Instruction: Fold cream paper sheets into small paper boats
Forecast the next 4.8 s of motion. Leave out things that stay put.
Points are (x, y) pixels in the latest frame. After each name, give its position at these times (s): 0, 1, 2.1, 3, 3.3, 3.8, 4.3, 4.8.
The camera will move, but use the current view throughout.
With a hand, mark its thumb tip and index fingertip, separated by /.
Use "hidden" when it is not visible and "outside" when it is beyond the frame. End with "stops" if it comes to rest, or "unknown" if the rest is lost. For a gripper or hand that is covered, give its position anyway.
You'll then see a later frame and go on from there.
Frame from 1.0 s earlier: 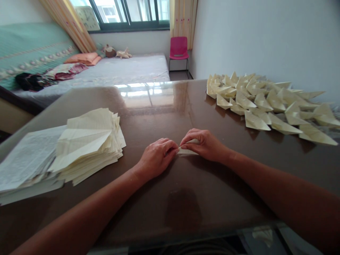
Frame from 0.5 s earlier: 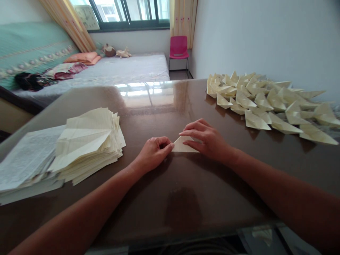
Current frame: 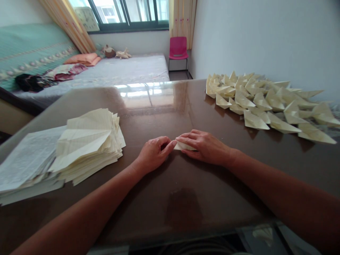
cream paper boat: (183, 145) (178, 142) (176, 137) (178, 147) (179, 151) (180, 149) (180, 149) (181, 153)
left hand: (176, 144)/(168, 152) (178, 148)/(173, 149) (174, 144)/(171, 151) (171, 146)/(171, 142) (171, 148)/(171, 143) (169, 151)/(173, 150) (174, 154)/(172, 156) (177, 159)/(178, 156)
right hand: (184, 152)/(176, 140) (183, 150)/(178, 142) (180, 144)/(173, 136) (180, 141)/(171, 132) (183, 145)/(170, 140) (190, 149)/(183, 149) (187, 148)/(184, 149) (184, 159)/(174, 144)

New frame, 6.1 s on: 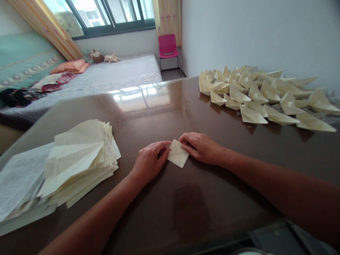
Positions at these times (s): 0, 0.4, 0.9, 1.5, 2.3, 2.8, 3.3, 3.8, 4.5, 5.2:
left hand: (169, 150)/(171, 145) (170, 152)/(176, 147) (166, 160)/(175, 149) (165, 160)/(171, 155) (171, 157)/(173, 152) (169, 156)/(170, 150) (171, 158)/(174, 156) (171, 150)/(174, 144) (173, 161)/(178, 153) (172, 164)/(178, 152)
right hand: (183, 147)/(181, 145) (183, 148)/(175, 144) (191, 155)/(180, 146) (190, 154)/(189, 153) (181, 155)/(178, 147) (183, 151)/(180, 150) (188, 155)/(185, 156) (184, 147)/(180, 142) (187, 154)/(178, 148) (189, 156)/(181, 149)

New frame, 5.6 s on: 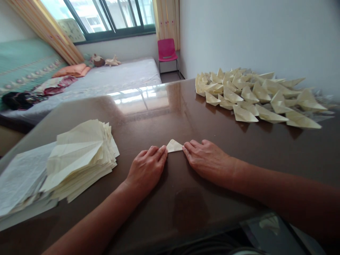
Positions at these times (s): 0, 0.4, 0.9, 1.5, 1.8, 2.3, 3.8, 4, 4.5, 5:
cream paper boat: (174, 147) (174, 147) (172, 147) (172, 147) (172, 148) (171, 148) (171, 154) stops
left hand: (163, 160)/(168, 151) (162, 160)/(167, 153) (163, 153)/(165, 144) (166, 153)/(168, 143) (167, 154)/(168, 141) (168, 153)/(170, 139) (170, 154)/(174, 139) (170, 154)/(175, 139) (165, 156)/(168, 153) (167, 162)/(171, 160)
right hand: (192, 158)/(188, 157) (191, 156)/(189, 157) (178, 148)/(175, 144) (175, 145)/(171, 140) (175, 146)/(170, 142) (176, 146)/(171, 141) (175, 154)/(170, 150) (174, 154)/(170, 148) (180, 153)/(173, 150) (183, 155)/(179, 157)

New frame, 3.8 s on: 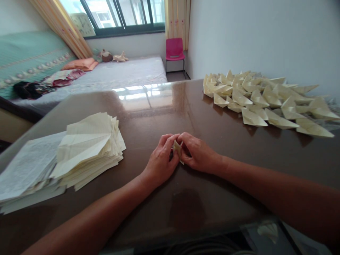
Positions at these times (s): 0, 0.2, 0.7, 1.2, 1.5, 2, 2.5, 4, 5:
left hand: (177, 151)/(181, 137) (176, 151)/(182, 137) (171, 153)/(174, 150) (173, 158)/(176, 158) (173, 161)/(178, 157) (174, 159)/(177, 155) (175, 159)/(180, 153) (180, 166)/(177, 163) (178, 161)/(176, 156)
right hand: (181, 151)/(177, 147) (180, 151)/(177, 146) (186, 151)/(180, 148) (189, 154)/(185, 155) (185, 156)/(182, 156) (189, 165)/(181, 159) (191, 168)/(185, 165) (191, 166)/(188, 164) (183, 153)/(178, 147)

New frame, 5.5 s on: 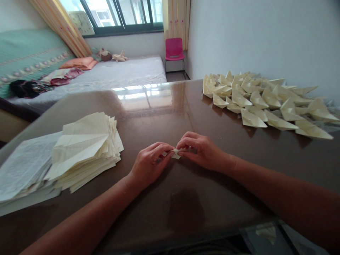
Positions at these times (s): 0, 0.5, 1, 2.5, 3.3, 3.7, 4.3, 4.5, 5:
cream paper boat: (176, 154) (177, 155) (176, 151) (171, 137) (171, 145) (170, 141) (176, 149) stops
left hand: (172, 155)/(174, 152) (172, 157)/(176, 154) (170, 152)/(172, 151) (157, 134)/(156, 137) (172, 156)/(166, 144) (169, 146)/(157, 149) (174, 151)/(168, 155) (174, 150)/(169, 153) (172, 153)/(174, 153)
right hand: (180, 155)/(178, 153) (181, 153)/(181, 156) (182, 148)/(183, 150) (188, 134)/(186, 134) (188, 138)/(184, 140) (186, 136)/(185, 136) (180, 155)/(175, 147) (182, 152)/(178, 149) (182, 152)/(179, 150)

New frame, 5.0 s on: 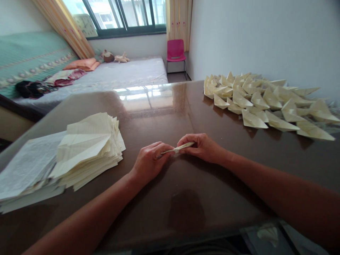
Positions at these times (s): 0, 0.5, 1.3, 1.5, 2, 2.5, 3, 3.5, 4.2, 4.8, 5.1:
cream paper boat: (177, 149) (175, 147) (178, 146) (175, 146) (176, 147) (176, 149) (237, 109) hidden hidden hidden hidden
cream paper sheet: (83, 142) (83, 142) (83, 142) (83, 142) (83, 142) (83, 142) (83, 142) (83, 142) (85, 139) (176, 135) (175, 136)
left hand: (172, 153)/(174, 153) (173, 151)/(170, 150) (164, 152)/(166, 154) (166, 154)/(166, 156) (168, 154)/(171, 156) (165, 153)/(173, 154) (168, 154)/(177, 147) (164, 153)/(171, 152) (83, 153)/(84, 148) (187, 163)/(181, 152) (171, 153)/(173, 138)
right hand: (182, 152)/(179, 150) (184, 150)/(184, 151) (186, 153)/(184, 139) (186, 144)/(189, 144) (180, 152)/(179, 147) (177, 147)/(180, 145) (236, 111)/(234, 113) (268, 86)/(267, 89) (194, 143)/(188, 143) (188, 147)/(187, 151) (187, 141)/(197, 144)

